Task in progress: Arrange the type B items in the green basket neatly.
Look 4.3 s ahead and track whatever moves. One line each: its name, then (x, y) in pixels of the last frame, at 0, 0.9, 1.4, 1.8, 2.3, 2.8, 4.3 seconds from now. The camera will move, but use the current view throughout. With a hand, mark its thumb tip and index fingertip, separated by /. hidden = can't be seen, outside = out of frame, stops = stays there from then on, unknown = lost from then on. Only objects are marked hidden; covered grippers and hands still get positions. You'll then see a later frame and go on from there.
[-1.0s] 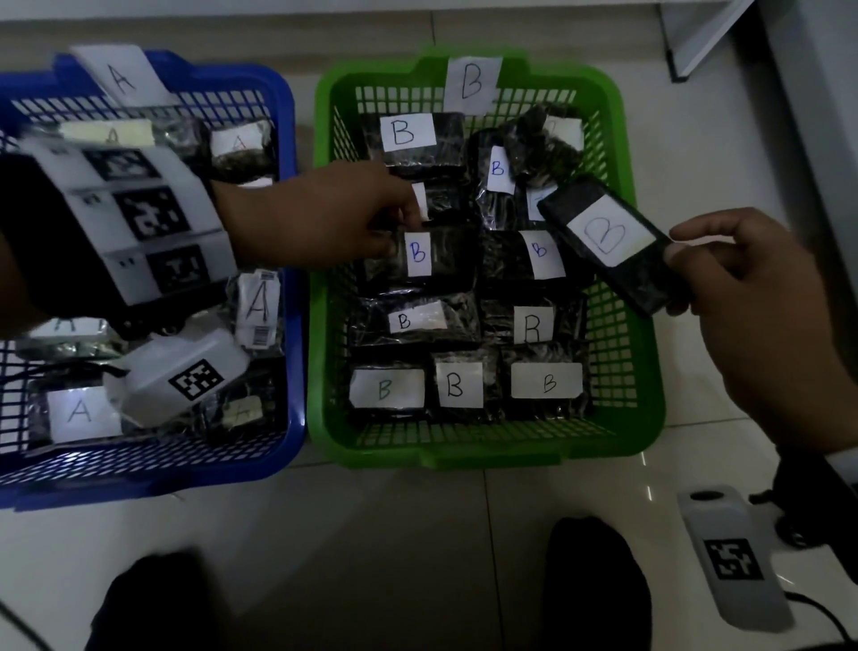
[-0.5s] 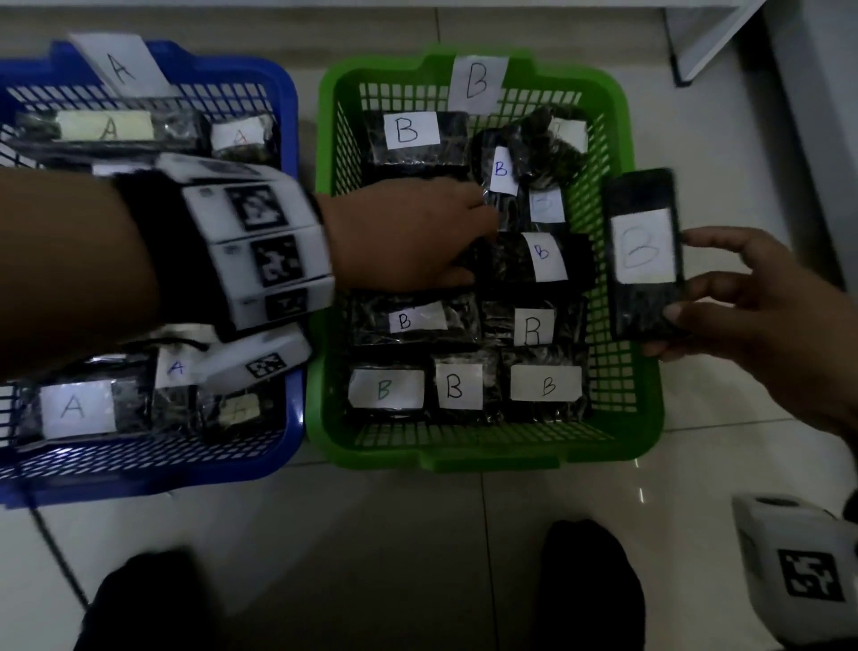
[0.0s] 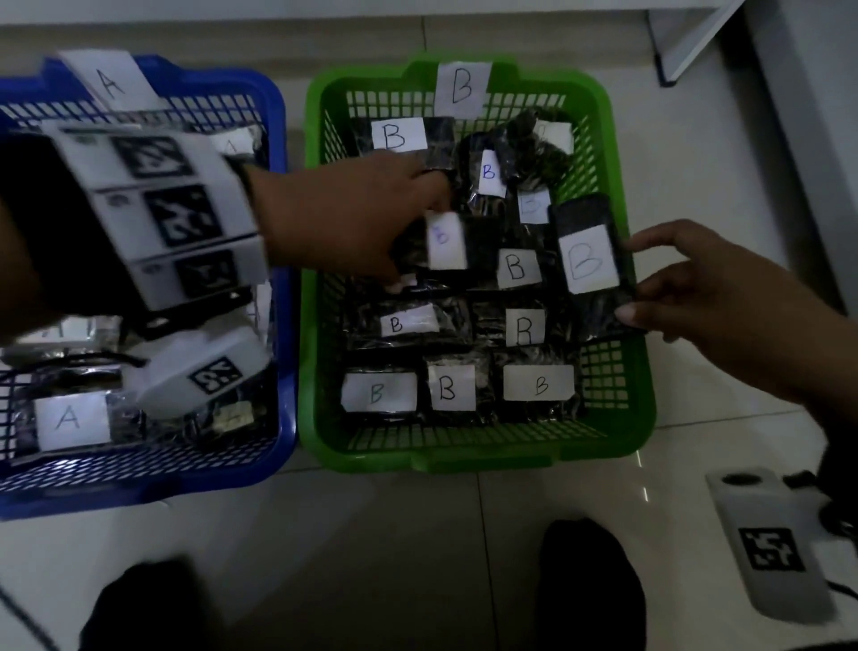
flat black packet with large B label: (591, 266) (560, 245) (545, 176) (650, 129) (625, 184) (555, 235) (548, 233)
small greenish wrapped packet with white label: (543, 144) (545, 151) (462, 141) (560, 132) (555, 147) (558, 148) (543, 142)
black packet with blue B label: (445, 243) (417, 256) (404, 262) hidden hidden hidden (414, 266)
left hand: (404, 287)/(440, 204) (524, 168)/(542, 131) (428, 173)/(437, 137) (518, 162)/(533, 124) (516, 164)/(526, 137) (507, 179)/(568, 132) (380, 306)/(407, 234)
right hand: (608, 316)/(611, 258) (576, 270)/(582, 229) (573, 195)/(573, 173) (656, 172)/(670, 128) (636, 220)/(651, 182) (580, 263)/(573, 234) (526, 272)/(523, 231)

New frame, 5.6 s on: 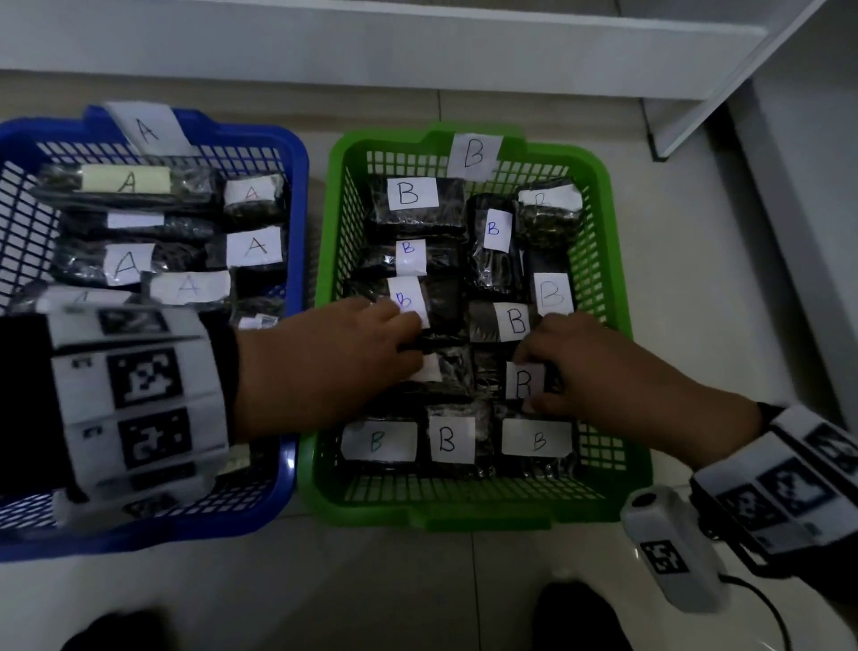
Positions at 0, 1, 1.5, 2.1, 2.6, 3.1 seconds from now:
left hand: (337, 433)/(396, 369) (364, 418)/(418, 382) (363, 414)/(412, 386) (410, 322)/(422, 274) (413, 321)/(422, 273) (419, 314)/(434, 251)
right hand: (519, 407)/(505, 356) (549, 420)/(502, 388) (538, 426)/(507, 389) (535, 252)/(529, 197) (555, 234)/(532, 213) (554, 229)/(546, 191)

